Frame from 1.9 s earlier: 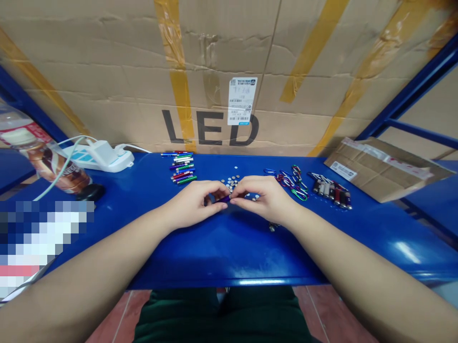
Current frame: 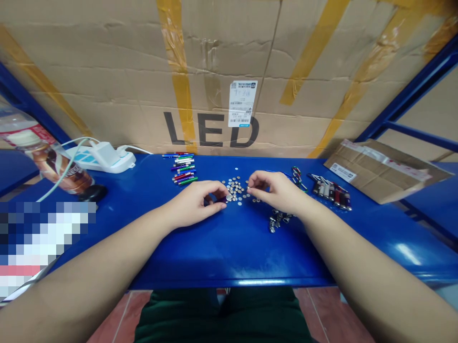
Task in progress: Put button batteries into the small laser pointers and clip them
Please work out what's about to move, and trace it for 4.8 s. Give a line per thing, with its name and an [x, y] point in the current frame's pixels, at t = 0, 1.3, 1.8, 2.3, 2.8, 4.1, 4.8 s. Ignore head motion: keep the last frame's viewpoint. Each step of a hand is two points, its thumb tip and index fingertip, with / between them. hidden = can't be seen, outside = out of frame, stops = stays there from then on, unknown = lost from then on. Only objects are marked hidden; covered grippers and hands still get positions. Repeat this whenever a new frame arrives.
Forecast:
silver button battery: hidden hidden hidden [247, 203] hidden [222, 207] [222, 204]
left hand: [226, 205]/[228, 199] [226, 203]/[227, 192] [222, 202]/[215, 198] [222, 199]/[215, 195] [221, 201]/[214, 196] [226, 216]/[221, 205] [226, 215]/[222, 204]
right hand: [248, 191]/[250, 191] [264, 185]/[260, 184] [262, 189]/[259, 191] [250, 204]/[247, 207] [245, 283]/[242, 260] [225, 210]/[220, 211] [257, 194]/[254, 197]

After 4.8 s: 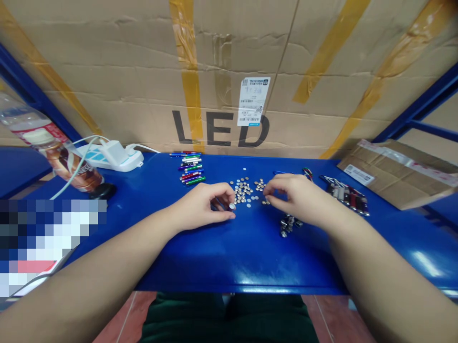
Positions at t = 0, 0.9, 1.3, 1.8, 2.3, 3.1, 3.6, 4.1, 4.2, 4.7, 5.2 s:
purple laser pointer: [226, 205] [229, 207] [231, 207] [228, 204] [228, 203] [231, 205] [235, 204] stops
silver end cap with ring: hidden hidden hidden hidden [280, 222] [257, 210] [245, 204] stops
silver button battery: [264, 201] [240, 207] [237, 208] hidden hidden hidden hidden hidden hidden hidden hidden
left hand: [235, 217]/[231, 206] [235, 217]/[239, 207] [237, 217]/[240, 207] [234, 213]/[238, 204] [234, 211]/[236, 205] [239, 214]/[244, 209] [239, 208]/[244, 212] [239, 206]/[240, 213] [241, 206]/[240, 212] [240, 208]/[238, 217] [240, 208]/[240, 212]
right hand: [267, 196]/[264, 199] [243, 208]/[245, 210] [241, 210]/[239, 212] [280, 210]/[280, 210] [279, 224]/[287, 227] [255, 214]/[264, 216] [245, 206]/[248, 207] [245, 208]/[245, 210] [245, 208]/[245, 211] [241, 211]/[245, 210] [242, 207]/[246, 215]

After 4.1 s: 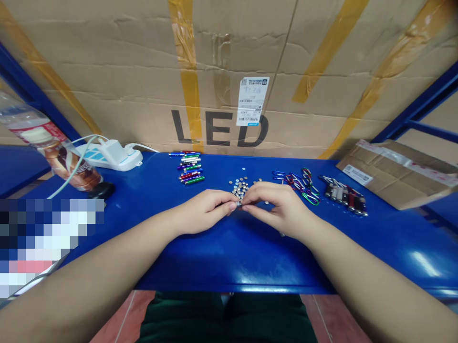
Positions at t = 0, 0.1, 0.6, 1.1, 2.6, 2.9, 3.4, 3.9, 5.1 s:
purple laser pointer: [235, 203] [235, 203] [235, 205] [234, 204] [236, 200] [240, 202] [237, 204] [242, 205] [225, 192]
silver end cap with ring: [240, 203] [240, 203] [240, 205] [242, 204] [242, 200] [244, 201] [243, 205] [246, 204] [235, 191]
left hand: [238, 205]/[239, 213] [239, 205]/[239, 212] [239, 208]/[236, 216] [238, 208]/[239, 212] [240, 204]/[240, 206] [241, 206]/[244, 203] [241, 209]/[242, 211] [243, 210]/[246, 206] [234, 195]/[236, 190]
right hand: [244, 207]/[243, 210] [244, 207]/[244, 211] [239, 211]/[244, 209] [241, 207]/[244, 214] [240, 201]/[248, 215] [239, 195]/[251, 214] [242, 204]/[250, 218] [244, 204]/[255, 211] [283, 194]/[279, 193]

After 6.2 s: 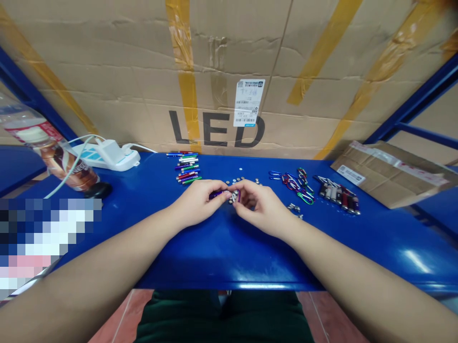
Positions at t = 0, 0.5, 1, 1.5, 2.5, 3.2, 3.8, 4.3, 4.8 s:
purple laser pointer: [219, 193] [224, 196] [304, 174] hidden hidden hidden hidden hidden hidden
green laser pointer: [191, 180] [191, 180] [191, 180] [192, 180] [192, 181] [205, 184] [219, 195] [225, 200] [223, 198]
purple carabiner clip: [237, 195] [246, 198] [312, 153] hidden hidden hidden hidden hidden hidden
silver end cap with ring: [232, 193] [237, 197] [306, 161] hidden hidden hidden hidden hidden hidden
silver button battery: [273, 203] [273, 203] [273, 203] [273, 203] [273, 203] [272, 202] [242, 200] [236, 201] [231, 202]
left hand: [231, 193]/[230, 198] [234, 199]/[240, 196] [230, 210]/[238, 198] [220, 196]/[225, 194] [190, 185]/[188, 183] [209, 190]/[214, 188] [225, 203]/[230, 198] [228, 206]/[235, 203] [225, 203]/[232, 201]
right hand: [234, 206]/[229, 195] [240, 206]/[242, 193] [305, 151]/[307, 158] unknown

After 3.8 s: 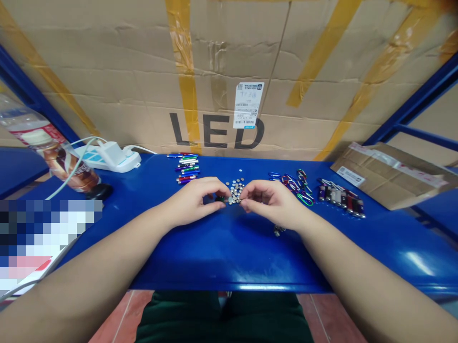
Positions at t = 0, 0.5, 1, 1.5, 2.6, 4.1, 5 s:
silver button battery: [241, 201] [236, 203] [231, 203] [229, 202] hidden hidden hidden
silver button battery: [267, 203] [267, 203] [267, 203] [267, 203] [233, 207] [258, 225] [242, 214]
right hand: [241, 203]/[242, 202] [236, 206]/[239, 204] [264, 193]/[260, 193] [270, 203]/[268, 203] [234, 210]/[233, 214] [259, 235]/[261, 235] [261, 287]/[256, 294]

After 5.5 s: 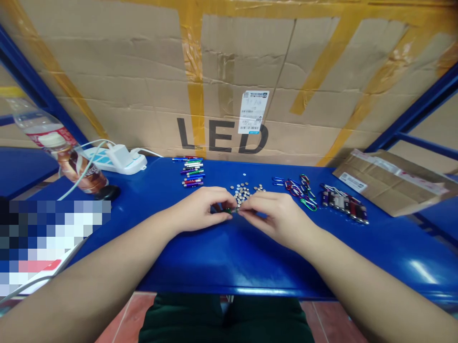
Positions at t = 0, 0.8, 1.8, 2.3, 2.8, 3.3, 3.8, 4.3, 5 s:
green laser pointer: [230, 209] [228, 210] [232, 204] [231, 211] [231, 212] [230, 206] [230, 205] [238, 208] [242, 212]
silver end cap with ring: hidden hidden hidden hidden hidden hidden [280, 210] [250, 207] [246, 210]
silver button battery: [238, 211] [237, 210] [234, 199] hidden hidden hidden hidden hidden hidden
silver button battery: hidden hidden [261, 208] [245, 209] [241, 211] hidden hidden hidden hidden
left hand: [232, 216]/[235, 211] [233, 218]/[237, 213] [234, 214]/[235, 204] [235, 219]/[240, 211] [235, 219]/[241, 212] [231, 213]/[239, 205] [230, 212]/[240, 201] [238, 211]/[243, 211] [248, 207]/[236, 223]
right hand: [242, 212]/[239, 216] [244, 216]/[238, 218] [267, 210]/[260, 211] [251, 208]/[255, 213] [246, 215]/[250, 223] [284, 200]/[281, 201] [279, 208]/[278, 211] [250, 211]/[249, 210] [250, 215]/[248, 220]

